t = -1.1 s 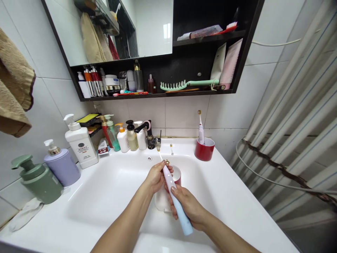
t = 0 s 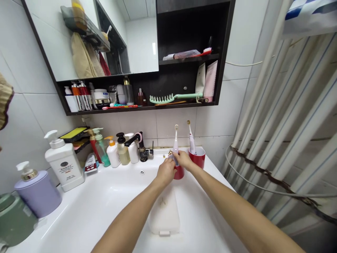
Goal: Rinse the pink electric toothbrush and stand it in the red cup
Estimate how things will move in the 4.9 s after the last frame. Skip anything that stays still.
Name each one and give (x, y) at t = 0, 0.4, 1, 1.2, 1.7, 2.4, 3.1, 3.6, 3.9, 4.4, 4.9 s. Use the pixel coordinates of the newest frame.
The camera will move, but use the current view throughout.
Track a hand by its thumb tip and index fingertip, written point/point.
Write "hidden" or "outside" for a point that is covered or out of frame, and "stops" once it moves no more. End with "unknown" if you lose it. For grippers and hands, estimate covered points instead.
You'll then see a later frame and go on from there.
pink and blue electric toothbrush: (176, 155) (176, 146) stops
pink electric toothbrush with cartoon print: (192, 148) (192, 148) (192, 148) (192, 148) (192, 148) (201, 176) (151, 184) (161, 195) (164, 213) (162, 208) (164, 215)
red cup with gold ornament: (179, 171) (179, 159) (176, 157) stops
red cup with gold ornament: (197, 157) (197, 157) (197, 157) (197, 157) (193, 165) (194, 193) (167, 203) (167, 197) stops
white toothbrush head: (190, 127) (190, 127) (190, 127) (190, 127) (190, 127) (204, 145) (136, 152) (147, 158) (146, 167) (143, 168) (138, 169)
left hand: (175, 170)/(178, 169) (176, 157)/(179, 155) (178, 143)/(161, 125) (185, 146)/(167, 127) (164, 146)/(177, 167) (181, 179)/(179, 173) (147, 173)/(148, 171) (156, 178)/(156, 180) (149, 175)/(151, 175) (148, 175)/(148, 175) (145, 176)/(145, 175)
right hand: (173, 153)/(173, 154) (174, 145)/(175, 144) (186, 142)/(193, 124) (191, 145)/(196, 126) (190, 145)/(191, 156) (194, 198)/(197, 199) (167, 208)/(167, 210) (165, 202)/(162, 192) (161, 212)/(160, 214) (160, 212)/(160, 214) (162, 215)/(161, 218)

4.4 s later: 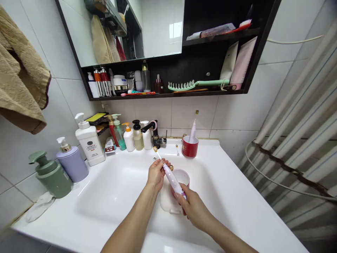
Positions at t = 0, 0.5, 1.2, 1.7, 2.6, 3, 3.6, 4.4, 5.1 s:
pink electric toothbrush with cartoon print: (177, 189) (180, 196) (181, 183) (185, 183) (180, 195) (182, 194) (182, 192) (184, 190) (184, 177)
red cup with gold ornament: (181, 182) (181, 182) (181, 182) (181, 182) (181, 182) (181, 182) (181, 182) (181, 182) (186, 196)
white toothbrush head: (158, 154) (154, 154) (170, 147) stops
white toothbrush head: (177, 149) (177, 149) (177, 149) (180, 148) (159, 153) (163, 153) (165, 151) (176, 145) (184, 148)
left hand: (164, 160)/(164, 160) (161, 161)/(160, 160) (172, 150)/(171, 151) (180, 152)/(180, 151) (167, 159)/(164, 163) (171, 159)/(172, 164) (171, 158)/(171, 162) (174, 156)/(177, 159) (183, 195)/(186, 194)
right hand: (176, 192)/(176, 194) (177, 195)/(176, 198) (180, 190)/(178, 188) (184, 188)/(179, 186) (178, 192)/(178, 198) (179, 192)/(176, 191) (179, 190)/(176, 192) (181, 174)/(178, 181) (182, 170)/(181, 175)

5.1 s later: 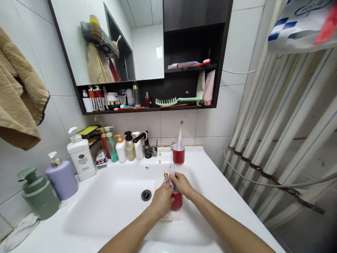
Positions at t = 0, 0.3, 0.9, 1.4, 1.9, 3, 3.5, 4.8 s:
pink and blue electric toothbrush: (180, 146) (180, 146) (180, 146) (177, 159) (168, 174) (174, 204) (171, 205) (175, 200)
pink electric toothbrush with cartoon print: (173, 182) (197, 163) (198, 147) stops
red cup with gold ornament: (179, 155) (179, 155) (179, 155) (179, 171) (173, 194) (172, 187) stops
red cup with gold ornament: (176, 200) (199, 180) (199, 159) stops
white toothbrush head: (181, 126) (181, 126) (181, 126) (178, 137) (169, 154) (154, 167) (152, 166) (155, 164)
white toothbrush head: (172, 155) (196, 137) (198, 128) stops
left hand: (172, 199)/(176, 197) (196, 179)/(197, 178) (194, 154)/(195, 149) (178, 169)/(179, 169) (176, 192)/(174, 194) (160, 172)/(161, 174) (158, 171)/(159, 173) (156, 162)/(158, 165)
right hand: (171, 175)/(170, 180) (193, 157)/(193, 163) (196, 144)/(195, 145) (183, 156)/(184, 153) (169, 177)/(170, 173) (169, 196)/(167, 199) (167, 194)/(165, 199) (173, 192)/(171, 198)

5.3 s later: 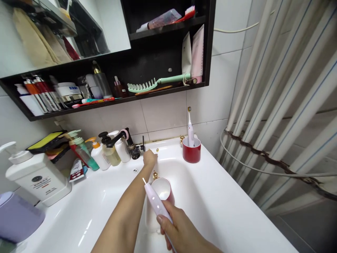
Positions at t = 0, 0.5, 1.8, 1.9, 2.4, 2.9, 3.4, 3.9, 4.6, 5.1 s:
pink and blue electric toothbrush: (162, 216) (167, 215) (165, 228) (164, 227) (161, 230) (159, 173) (163, 169) (166, 137) (165, 140) (165, 140)
red cup with gold ornament: (163, 192) (163, 192) (163, 192) (163, 192) (163, 192) (163, 192) (167, 186) (170, 152) (168, 149) (168, 149)
red cup with gold ornament: (192, 150) (192, 150) (192, 150) (192, 150) (192, 150) (192, 150) (192, 150) (192, 150) (190, 154) (188, 158)
white toothbrush head: (148, 160) (155, 154) stops
white toothbrush head: (157, 152) (146, 158) (139, 172) (140, 171) (139, 171) (165, 135) (159, 138) (164, 117) (160, 118) (160, 118)
left hand: (156, 155)/(154, 155) (147, 163)/(146, 164) (148, 178)/(149, 181) (149, 178)/(150, 180) (148, 178)/(149, 182) (153, 191)/(153, 184) (162, 188)/(164, 185) (167, 152)/(169, 149) (158, 144)/(140, 119) (141, 145)/(159, 168)
right hand: (160, 216)/(156, 218) (162, 210)/(158, 212) (154, 214)/(155, 218) (154, 214)/(155, 217) (154, 213)/(154, 221) (155, 170)/(156, 172) (159, 164)/(160, 167) (164, 136)/(165, 135) (165, 141)/(172, 113) (174, 140)/(176, 154)

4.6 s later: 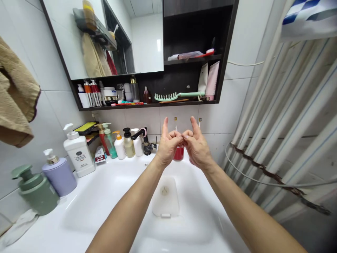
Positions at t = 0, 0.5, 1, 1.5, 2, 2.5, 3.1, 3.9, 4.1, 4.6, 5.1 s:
pink electric toothbrush with cartoon print: (198, 144) (198, 144) (202, 154) (167, 176) (154, 175) (167, 193) (164, 193) (168, 187) (170, 186) (174, 182) (165, 198)
red cup with gold ornament: (198, 155) (197, 156) (200, 165) (170, 191) (167, 183) stops
white toothbrush head: (166, 153) (166, 153) (166, 153) (166, 153) (166, 153) (166, 153) (166, 153) (166, 153) (166, 153) (164, 151) (148, 160)
white toothbrush head: (200, 123) (200, 123) (203, 128) (163, 147) (140, 145) (150, 160) (148, 162) (158, 154) stops
left hand: (183, 136)/(168, 121) (166, 138)/(177, 156) (177, 162)/(177, 166) (166, 166)/(167, 163) (149, 161)/(150, 160) (155, 166)/(155, 166) (152, 166)/(152, 166) (159, 158)/(158, 157) (161, 156)/(159, 155) (164, 157)/(163, 156) (152, 161)/(153, 164)
right hand: (186, 136)/(191, 120) (188, 140)/(188, 151) (199, 167)/(200, 168) (171, 193)/(170, 191) (170, 185)/(168, 180) (167, 195)/(165, 195) (164, 194)/(162, 198) (169, 191)/(168, 195) (170, 190)/(167, 192) (173, 185)/(169, 183) (164, 196)/(163, 201)

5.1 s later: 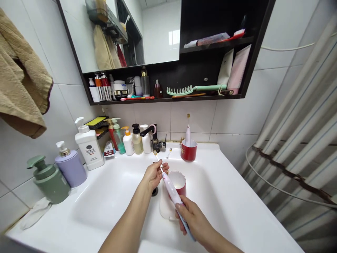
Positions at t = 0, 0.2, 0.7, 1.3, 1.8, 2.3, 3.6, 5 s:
pink and blue electric toothbrush: (188, 142) (188, 142) (188, 142) (188, 142) (188, 142) (188, 142) (188, 142) (177, 172)
pink electric toothbrush with cartoon print: (176, 202) (178, 200) (179, 201) (181, 201) (181, 201) (181, 200) (194, 169) (214, 146)
red cup with gold ornament: (189, 151) (189, 151) (189, 151) (189, 151) (189, 151) (189, 151) (189, 151) (181, 190)
red cup with gold ornament: (177, 185) (177, 185) (177, 185) (177, 185) (177, 185) (177, 185) (198, 189) (212, 156)
white toothbrush head: (157, 158) (158, 157) (159, 157) (161, 157) (162, 158) (164, 157) (196, 140) (217, 122)
white toothbrush head: (189, 120) (189, 120) (189, 120) (189, 120) (189, 120) (189, 120) (189, 120) (176, 145)
left hand: (162, 160)/(163, 163) (162, 159)/(162, 162) (165, 161)/(165, 163) (167, 162)/(167, 165) (168, 162)/(169, 165) (170, 162)/(170, 165) (194, 189)/(198, 190) (178, 191)/(181, 188)
right hand: (176, 201)/(173, 205) (176, 198)/(174, 203) (177, 198)/(175, 200) (178, 197)/(175, 199) (179, 197)/(175, 198) (180, 196)/(178, 203) (191, 163)/(194, 170) (177, 170)/(179, 167)

